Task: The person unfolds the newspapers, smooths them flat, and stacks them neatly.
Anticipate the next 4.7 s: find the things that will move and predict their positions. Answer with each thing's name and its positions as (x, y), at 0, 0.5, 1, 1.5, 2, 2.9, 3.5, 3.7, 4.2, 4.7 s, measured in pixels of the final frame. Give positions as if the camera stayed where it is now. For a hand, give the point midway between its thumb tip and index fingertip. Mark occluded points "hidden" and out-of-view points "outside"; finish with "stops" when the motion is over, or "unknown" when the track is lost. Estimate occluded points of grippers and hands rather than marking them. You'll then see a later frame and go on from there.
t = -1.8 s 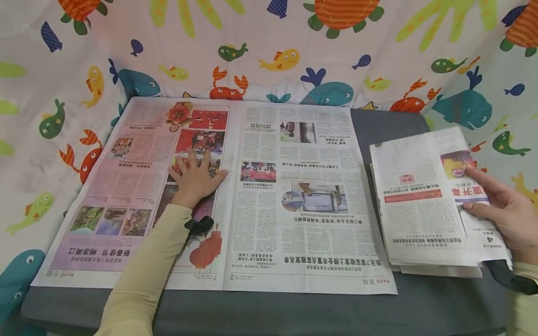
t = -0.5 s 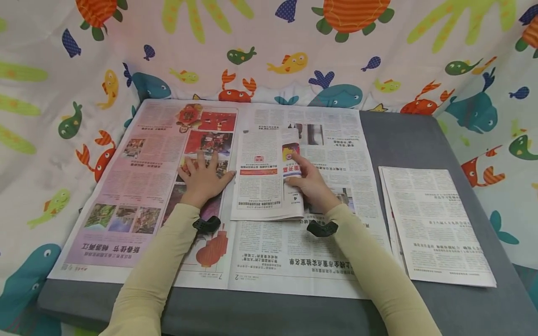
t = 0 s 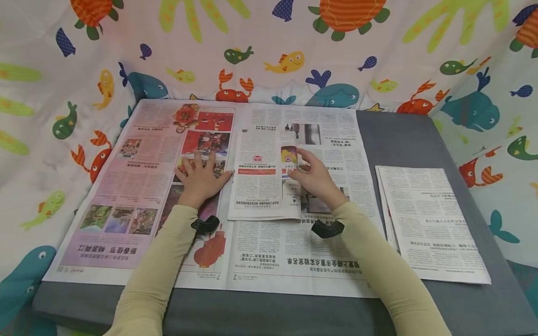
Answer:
newspaper with orange page and red banners: (266, 175) (266, 175) (266, 175) (266, 174) (264, 173) (292, 171) (297, 176) (294, 176) (294, 176) (300, 177)
right hand: (292, 161) (238, 194) (240, 190) (246, 178) (250, 176) (342, 162) (390, 178) (395, 178) (339, 183) (305, 202)

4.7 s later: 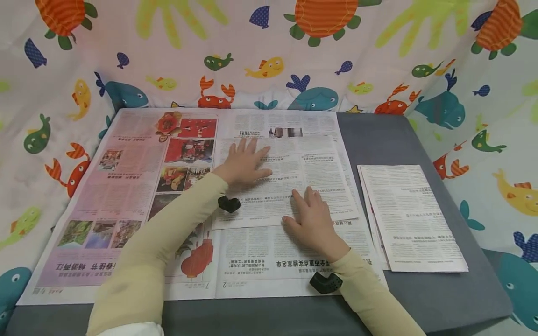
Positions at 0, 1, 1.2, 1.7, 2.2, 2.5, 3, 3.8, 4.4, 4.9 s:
newspaper with orange page and red banners: (284, 179) (284, 188) (277, 188) (269, 186) (268, 187) (269, 184) stops
left hand: (271, 159) (275, 170) (266, 175) unknown
right hand: (290, 203) (296, 199) (298, 189) (295, 181) (307, 185) (317, 189) (318, 189) (318, 187) (323, 182) (316, 189)

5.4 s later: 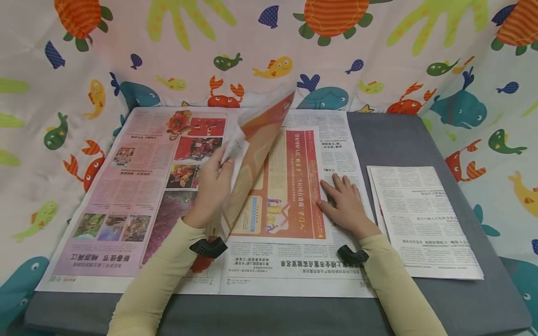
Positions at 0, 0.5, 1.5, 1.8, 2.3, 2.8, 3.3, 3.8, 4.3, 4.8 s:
newspaper with orange page and red banners: (265, 177) (229, 172) (223, 180) (217, 179) (217, 179) (220, 181) (227, 190) (237, 197) (252, 194) (257, 194)
left hand: (235, 149) (149, 164) (126, 181) (209, 161) unknown
right hand: (322, 190) (322, 191) (321, 188) (310, 180) (285, 191) (285, 197) (276, 230) (263, 257) (277, 248) (308, 202)

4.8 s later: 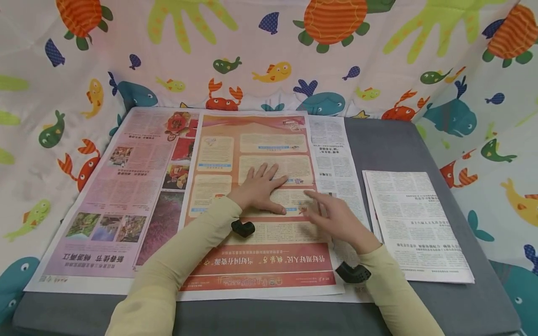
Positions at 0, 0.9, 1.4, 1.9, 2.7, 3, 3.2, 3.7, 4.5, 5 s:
newspaper with orange page and red banners: (255, 196) (255, 195) (254, 195) (255, 194) (252, 194) (252, 195) (251, 195) (254, 193) (215, 187) (223, 191)
right hand: (305, 205) (321, 196) (326, 193) (326, 191) (327, 189) (326, 190) (324, 191) (317, 197) (337, 199) (354, 202)

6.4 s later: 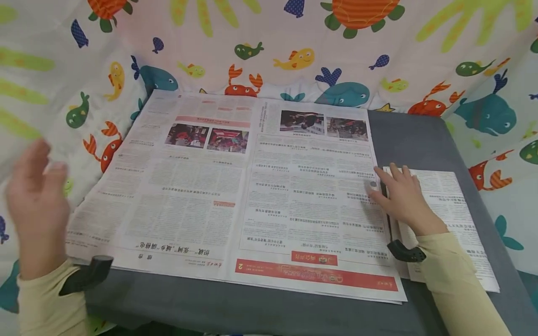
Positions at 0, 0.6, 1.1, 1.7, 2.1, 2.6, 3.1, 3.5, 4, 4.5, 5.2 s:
left hand: (63, 152) (269, 155) (272, 163) (244, 158) (203, 152) unknown
right hand: (369, 181) (291, 167) (278, 174) (299, 177) (331, 175) (339, 175) (340, 175) (394, 178) (457, 209) (476, 219) (479, 217)

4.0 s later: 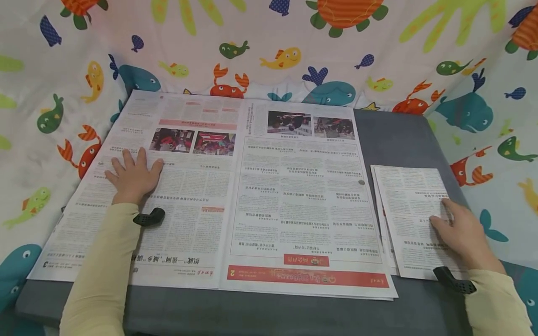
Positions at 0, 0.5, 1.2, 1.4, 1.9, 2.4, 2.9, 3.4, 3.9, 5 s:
folded text-covered newspaper: (425, 221) (426, 224) (431, 227) (422, 225) (414, 206) (338, 164) (255, 165) (259, 175) stops
right hand: (439, 205) (456, 214) (459, 212) (445, 212) (442, 190) (367, 148) (285, 150) (284, 165) (294, 162) (234, 199)

